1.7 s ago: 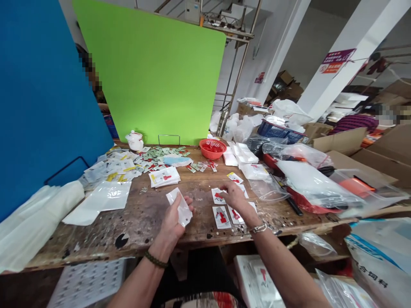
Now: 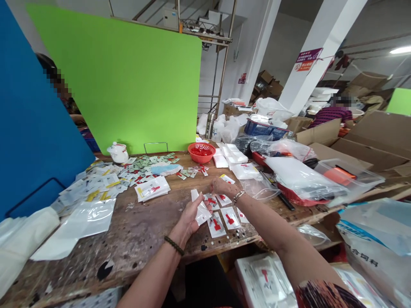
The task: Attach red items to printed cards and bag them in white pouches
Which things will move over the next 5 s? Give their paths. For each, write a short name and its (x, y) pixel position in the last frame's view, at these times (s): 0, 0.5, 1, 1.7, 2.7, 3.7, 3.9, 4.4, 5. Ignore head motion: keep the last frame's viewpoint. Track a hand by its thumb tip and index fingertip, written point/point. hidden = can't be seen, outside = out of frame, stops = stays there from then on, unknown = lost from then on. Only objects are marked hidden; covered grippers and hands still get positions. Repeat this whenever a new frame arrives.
white pouch: (201, 208) (201, 208) (202, 208) (202, 207) (167, 219) (171, 217) stops
printed card with red item: (211, 202) (211, 202) (211, 202) (211, 201) (177, 237) (178, 233) (178, 232) (176, 230) (176, 228)
left hand: (203, 194)/(205, 198) (203, 194)/(206, 198) (204, 195)/(206, 197) (204, 195)/(206, 198) (154, 201)/(163, 201) (162, 204)/(174, 204) (165, 204)/(175, 205) (163, 205)/(172, 206) (166, 207)/(174, 206)

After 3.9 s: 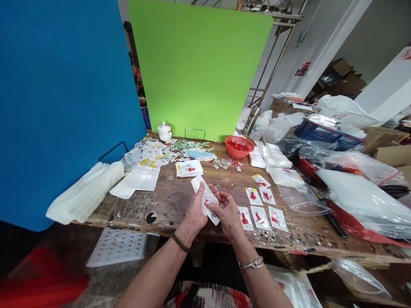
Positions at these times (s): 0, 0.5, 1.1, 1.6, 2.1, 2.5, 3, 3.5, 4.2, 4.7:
white pouch: (205, 195) (202, 196) (203, 197) (200, 195) (200, 194) (206, 195) (211, 197) (193, 185) (189, 167) (189, 167)
printed card with red item: (211, 209) (209, 207) (208, 205) (206, 202) (205, 199) (209, 198) (213, 199) (190, 184) hidden hidden
white pouch: hidden hidden hidden hidden hidden hidden hidden hidden (146, 181) (170, 197)
left hand: (202, 182)/(210, 186) (199, 183)/(207, 186) (202, 186)/(209, 187) (197, 184)/(205, 186) (200, 184)/(209, 186) (208, 187)/(215, 188) (213, 191)/(213, 191) (191, 182)/(191, 180) (142, 184)/(141, 178) (165, 194)/(164, 195)
right hand: (208, 203)/(218, 194) (208, 200)/(218, 195) (210, 204)/(218, 197) (210, 201)/(215, 204) (207, 200)/(212, 205) (212, 200)/(216, 204) (215, 199)/(223, 203) (196, 183)/(198, 185) (184, 184)/(179, 178) (185, 188)/(183, 185)

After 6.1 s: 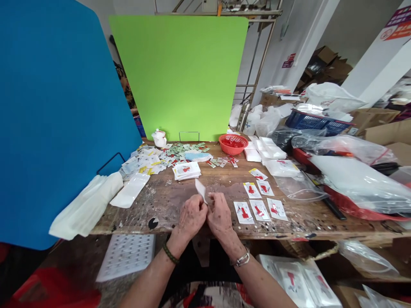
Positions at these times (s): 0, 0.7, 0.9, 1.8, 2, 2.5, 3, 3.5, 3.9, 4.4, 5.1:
white pouch: (201, 190) (205, 197) (198, 200) (224, 210) (230, 212) (232, 213) (232, 213) (233, 214) (234, 214) (211, 202) (212, 206)
printed card with red item: (243, 212) (243, 212) (243, 212) (243, 212) (243, 212) (243, 212) (243, 212) (243, 212) (245, 210) (241, 209) (224, 228)
left hand: (200, 204)/(202, 208) (198, 194)/(193, 191) (194, 191)/(196, 187) (223, 194)/(229, 201) (230, 195)/(235, 202) (232, 197)/(236, 204) (232, 197)/(237, 204) (234, 198)/(238, 204) (236, 198)/(239, 204) (208, 188)/(215, 193) (208, 191)/(216, 194)
right hand: (211, 203)/(207, 200) (210, 194)/(213, 196) (206, 198)/(210, 198) (252, 202)/(247, 200) (251, 203)/(246, 201) (251, 204)/(246, 202) (251, 203)/(245, 200) (249, 203)/(245, 203) (243, 207)/(240, 197) (236, 206)/(236, 198) (219, 222)/(224, 204)

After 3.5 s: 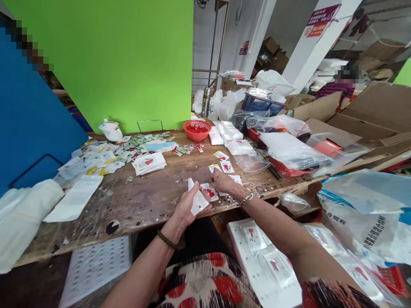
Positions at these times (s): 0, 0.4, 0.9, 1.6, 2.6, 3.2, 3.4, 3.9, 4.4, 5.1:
white pouch: (197, 198) (198, 197) (175, 192) (177, 195) (172, 193) (180, 191) (180, 194) (167, 189) (149, 166) (148, 163)
printed card with red item: (209, 192) (210, 191) (203, 192) (188, 213) (178, 197) (181, 194) (181, 195) (165, 189) (147, 165) hidden
left hand: (199, 183)/(202, 188) (200, 183)/(203, 188) (172, 179)/(180, 182) (171, 181)/(181, 182) (170, 181)/(178, 181) (176, 182)/(181, 182) (179, 186)/(182, 185) (169, 183)/(165, 183) (107, 184)/(107, 176) (77, 194)/(80, 188)
right hand: (214, 185)/(211, 185) (208, 189)/(206, 181) (199, 189)/(200, 183) (183, 209)/(189, 190) (182, 196)/(191, 185) (183, 195)/(190, 194) (184, 197)/(191, 194) (174, 184)/(177, 185) (156, 157)/(158, 156) (155, 198)/(150, 197)

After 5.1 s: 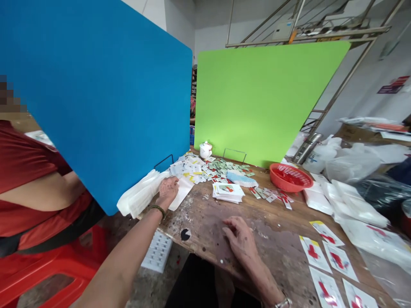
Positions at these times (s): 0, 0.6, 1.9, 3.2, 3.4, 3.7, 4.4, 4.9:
white pouch: (180, 192) (223, 224) (284, 238) (295, 242) (281, 249) (275, 243) (252, 230) (249, 227)
left hand: (177, 185)/(179, 182) (230, 213)/(232, 214) (281, 244)/(279, 239) (283, 253)/(283, 252) (278, 240)/(269, 228) (267, 231)/(260, 222) (255, 220)/(261, 221) (252, 218)/(256, 217)
right hand: (227, 228)/(223, 223) (243, 224)/(242, 229) (287, 247)/(286, 254) (302, 253)/(295, 245) (292, 247)/(290, 252) (286, 245)/(285, 248) (310, 238)/(302, 233) (328, 232)/(331, 224)

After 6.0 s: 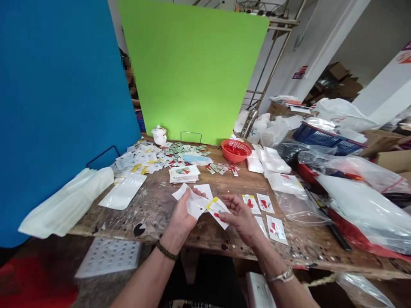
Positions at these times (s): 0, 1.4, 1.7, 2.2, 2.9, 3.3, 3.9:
white pouch: (192, 200) (196, 209) (202, 213) (201, 214) (197, 208) (197, 208) (199, 212)
printed card with red item: (220, 212) (212, 223) (211, 223) (209, 226) (203, 213) stops
left hand: (191, 188)/(195, 188) (197, 194)/(202, 195) (205, 200)/(209, 200) (208, 206)/(211, 204) (207, 206)/(209, 203) (209, 206)/(212, 203) (210, 207)/(212, 205)
right hand: (219, 214)/(223, 198) (211, 230)/(217, 216) (208, 227)/(219, 214) (208, 231)/(220, 218) (207, 217)/(217, 221) (209, 215)/(219, 219) (212, 213)/(220, 220)

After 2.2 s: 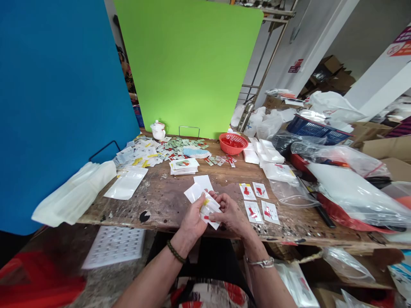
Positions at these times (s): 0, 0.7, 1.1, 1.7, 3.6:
white pouch: (202, 200) (197, 195) (198, 196) (200, 198) (222, 203)
printed card with red item: (209, 211) (203, 200) (203, 199) (205, 201) (223, 204)
left hand: (208, 193)/(210, 191) (206, 193)/(208, 190) (209, 193)/(211, 190) (209, 194)/(211, 192) (217, 206)/(217, 204)
right hand: (209, 214)/(218, 204) (207, 202)/(216, 206) (209, 200)/(218, 204) (212, 199)/(219, 205) (226, 198)/(228, 199)

